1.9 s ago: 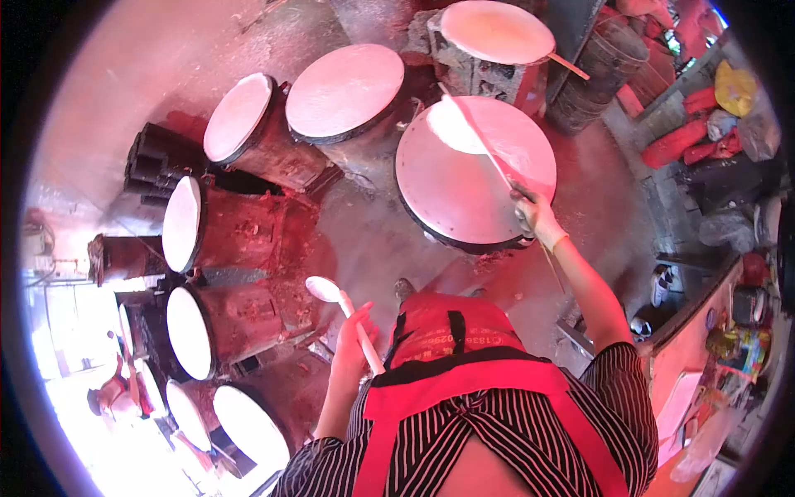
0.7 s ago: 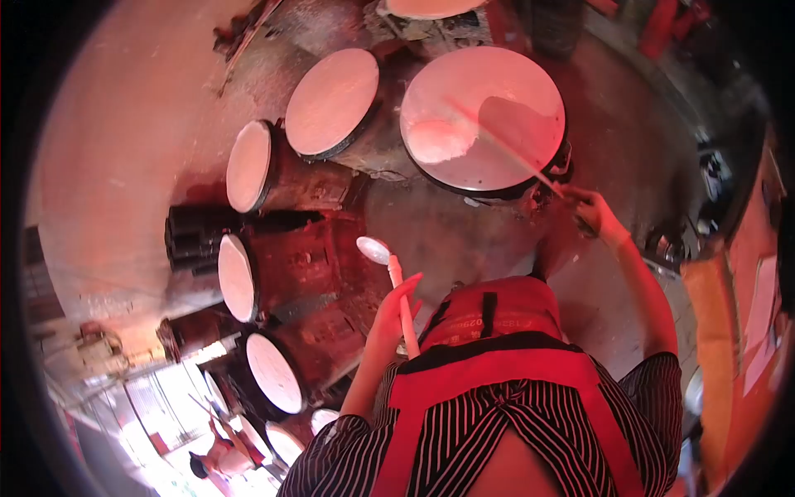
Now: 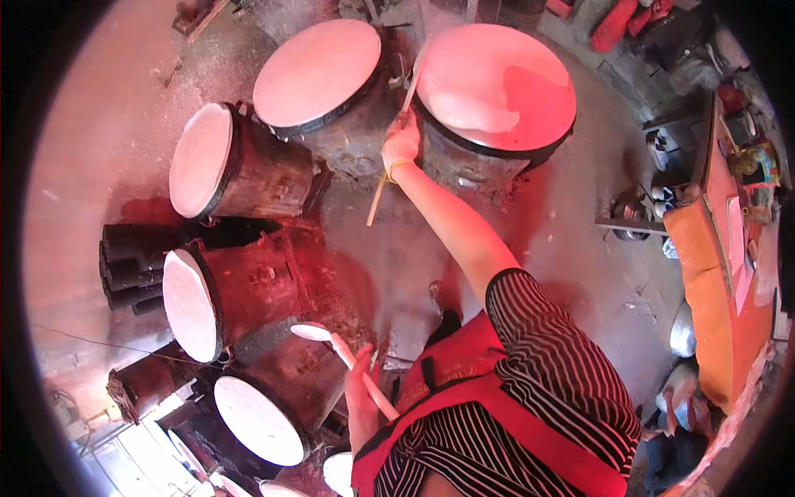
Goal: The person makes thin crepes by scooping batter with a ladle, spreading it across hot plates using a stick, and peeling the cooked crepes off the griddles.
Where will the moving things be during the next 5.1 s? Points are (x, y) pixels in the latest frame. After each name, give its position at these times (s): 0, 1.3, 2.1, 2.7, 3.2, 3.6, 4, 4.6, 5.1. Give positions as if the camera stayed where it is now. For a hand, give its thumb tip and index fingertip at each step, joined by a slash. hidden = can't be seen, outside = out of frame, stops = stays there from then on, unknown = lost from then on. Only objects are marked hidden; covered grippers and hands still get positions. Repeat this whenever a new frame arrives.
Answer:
ladle with pale handle: (344, 354) (482, 259) (502, 219) (514, 199) (504, 128) (516, 123) (459, 189) (207, 288) (151, 278)
long flat wooden spreading stick: (401, 127) (589, 142) (606, 111) (588, 117) (562, 147) (605, 133) (588, 126) (227, 162) (162, 223)
left hand: (365, 357)/(367, 347) (508, 266)/(503, 258) (518, 227)/(516, 231) (526, 214)/(524, 220) (518, 130)/(513, 130) (522, 119)/(526, 123) (467, 188)/(473, 189) (209, 281)/(211, 287) (153, 274)/(154, 276)
right hand: (400, 116)/(403, 107) (606, 165)/(593, 156) (600, 132)/(596, 120) (587, 127)/(583, 116) (569, 191)/(569, 173) (603, 142)/(596, 130) (593, 156)/(588, 143) (230, 168)/(238, 161) (173, 213)/(171, 203)

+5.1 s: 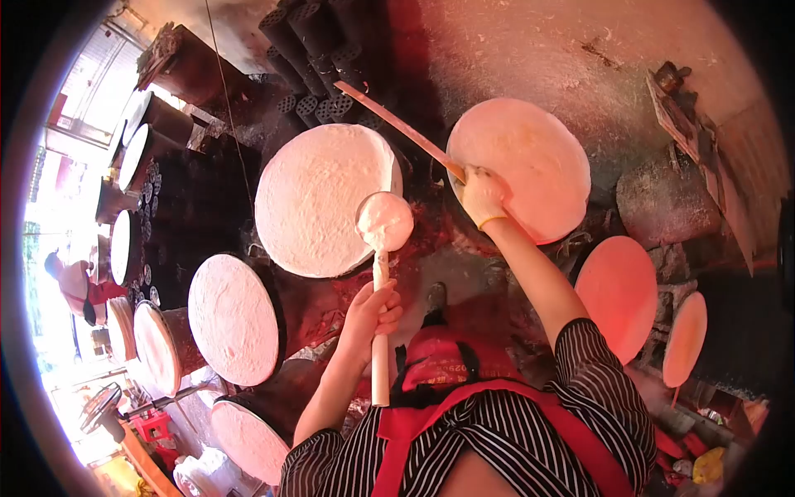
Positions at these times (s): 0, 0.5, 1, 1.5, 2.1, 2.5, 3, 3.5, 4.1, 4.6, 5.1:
ladle with pale handle: (381, 276) (465, 235) (576, 253) (605, 267) (584, 196) (561, 138) (441, 160) (393, 212) (385, 283) (434, 339) (419, 304)
long flat wooden spreading stick: (435, 153) (701, 171) (728, 395) (675, 389) (635, 319) (566, 239) (565, 238) (552, 219) (584, 207) (580, 179) (593, 226)
thin round crepe: (522, 168) (625, 159) (736, 320) (688, 340) stops
left hand: (391, 284)/(389, 287) (473, 240)/(472, 241) (569, 245)/(581, 254) (606, 271)/(606, 262) (586, 203)/(581, 206) (552, 139)/(553, 139) (449, 160)/(445, 169) (410, 207)/(399, 222) (391, 260)/(399, 271) (442, 313)/(441, 304) (441, 297)/(441, 277)
right hand: (457, 182)/(470, 170) (693, 176)/(691, 178) (733, 384)/(729, 385) (678, 380)/(675, 379) (632, 332)/(623, 322) (545, 258)/(563, 247) (556, 241)/(563, 233) (554, 226)/(553, 214) (586, 215)/(580, 201) (592, 199)/(581, 183) (594, 242)/(590, 233)

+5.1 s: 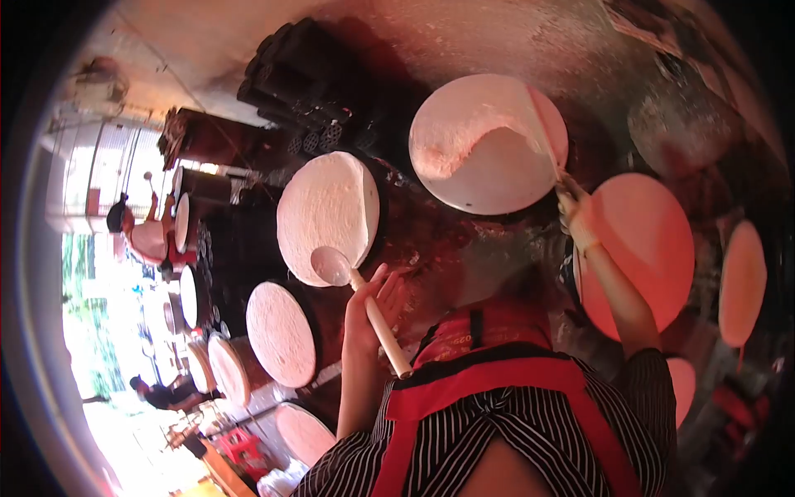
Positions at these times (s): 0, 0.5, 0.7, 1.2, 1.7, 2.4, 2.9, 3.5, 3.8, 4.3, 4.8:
ladle with pale handle: (361, 292) (300, 324) (285, 351) (301, 356) (340, 346) (369, 326) (379, 306) (396, 299) (412, 233) (409, 239) (304, 352)
long flat wooden spreading stick: (555, 174) (447, 231) (392, 187) (465, 245) (495, 242) (542, 219) (527, 229) (521, 215) (514, 258) (533, 239) (456, 274)
left hand: (377, 283)/(384, 266) (313, 323)/(323, 309) (295, 346)/(304, 332) (310, 351)/(319, 339) (352, 340)/(360, 329) (380, 315)/(386, 322) (390, 310)/(394, 304) (405, 305)/(407, 304) (423, 233)/(420, 238) (420, 235)/(420, 242) (306, 348)/(308, 351)
right hand: (560, 192)/(556, 183) (440, 257)/(444, 246) (386, 185)/(391, 175) (461, 243)/(465, 237) (490, 252)/(492, 241) (539, 223)/(541, 207) (520, 237)/(531, 224) (515, 231)/(521, 216) (519, 287)/(523, 270) (532, 249)/(531, 235) (472, 290)/(474, 272)

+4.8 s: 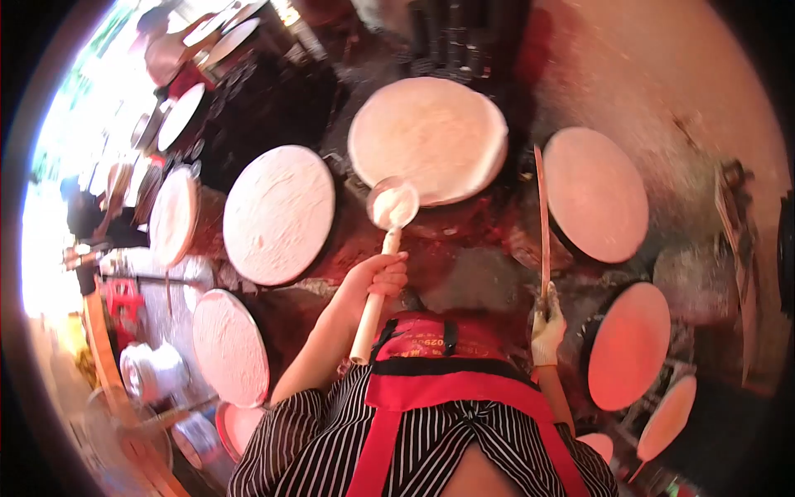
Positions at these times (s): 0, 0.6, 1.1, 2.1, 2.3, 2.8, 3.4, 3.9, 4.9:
ladle with pale handle: (388, 255) (262, 317) (235, 369) (221, 449) (224, 454) (266, 477) (234, 471) outside (295, 223)
long flat wooden spreading stick: (545, 273) (327, 173) (256, 53) (186, 209) (190, 213) (226, 410) (245, 454) (179, 485) (390, 201)
thin round crepe: (427, 140) (423, 136) (338, 116) (174, 219) stops
left hand: (396, 252)/(396, 256) (264, 315)/(267, 309) (236, 368)/(236, 361) (222, 452)/(219, 444) (226, 458)/(222, 448) (268, 478)/(263, 472) (230, 471)/(230, 469) outside (302, 232)/(307, 230)
right hand: (555, 294)/(560, 281) (362, 185)/(362, 161) (271, 98)/(273, 101) (183, 218)/(185, 220) (185, 216)/(187, 221) (233, 412)/(231, 408) (260, 450)/(245, 451) (195, 472)/(179, 476) (475, 241)/(458, 217)

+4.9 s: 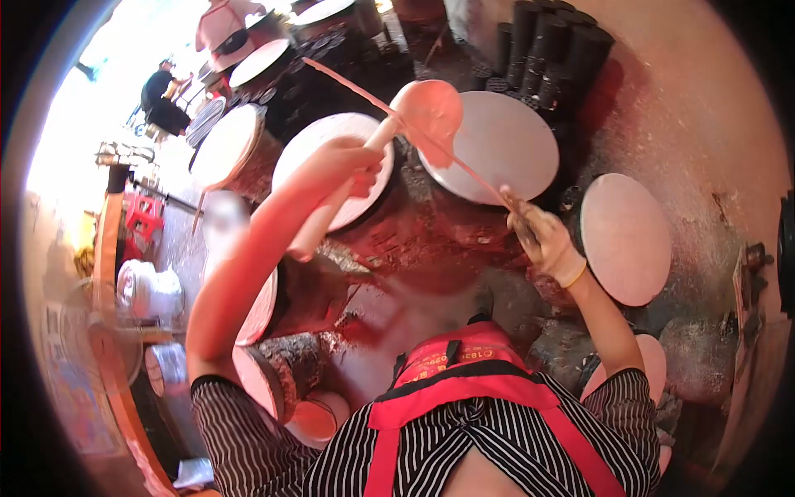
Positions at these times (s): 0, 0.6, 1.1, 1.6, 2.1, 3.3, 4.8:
ladle with pale handle: (375, 147) (540, 135) (478, 51) (389, 211) (384, 235) (443, 259) (336, 322)
long flat wooden spreading stick: (457, 162) (570, 188) (552, 185) (509, 137) (501, 148) (528, 127) (485, 206)
left hand: (380, 154)/(382, 157) (544, 144)/(535, 138) (488, 58)/(486, 70) (415, 227)/(411, 231) (404, 245)/(404, 248) (468, 264)/(462, 261) (354, 340)/(355, 331)
right hand: (519, 219)/(511, 190) (569, 211)/(572, 197) (557, 196)/(557, 181) (510, 137)/(505, 143) (507, 156)/(505, 157) (550, 135)/(539, 133) (486, 203)/(483, 204)

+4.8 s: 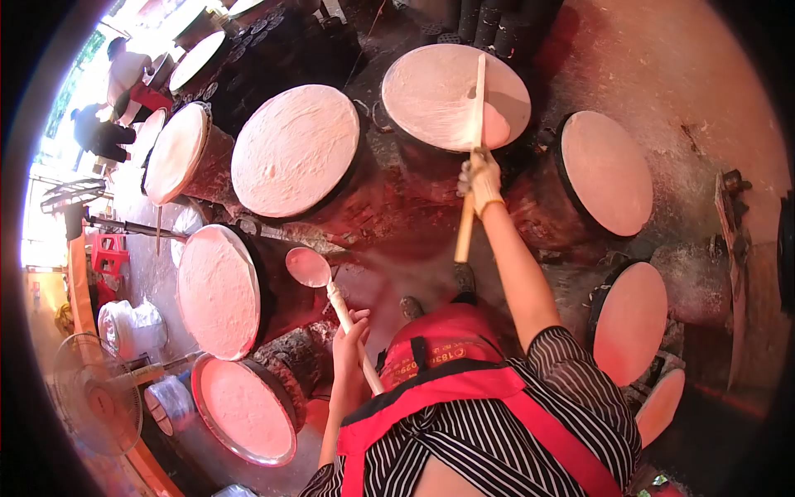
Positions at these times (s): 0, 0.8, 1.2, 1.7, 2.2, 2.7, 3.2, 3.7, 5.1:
ladle with pale handle: (339, 306) (446, 240) (452, 215) (459, 202) (462, 142) (471, 152) (414, 256) (292, 435) (153, 356)
long flat wooden spreading stick: (475, 152) (535, 139) (542, 135) (522, 132) (540, 153) (537, 147) (485, 202) (271, 319) (102, 153)
left hand: (364, 321)/(363, 311) (471, 248)/(468, 249) (467, 227)/(465, 230) (472, 214)/(470, 220) (474, 145)/(470, 151) (476, 152)/(481, 156) (415, 262)/(423, 258) (296, 435)/(299, 430) (155, 361)/(156, 351)
right hand: (475, 148)/(472, 150) (548, 154)/(540, 142) (538, 143)/(535, 133) (526, 142)/(523, 132) (544, 167)/(542, 158) (544, 156)/(540, 145) (516, 225)/(509, 209) (283, 316)/(283, 306) (101, 149)/(101, 147)

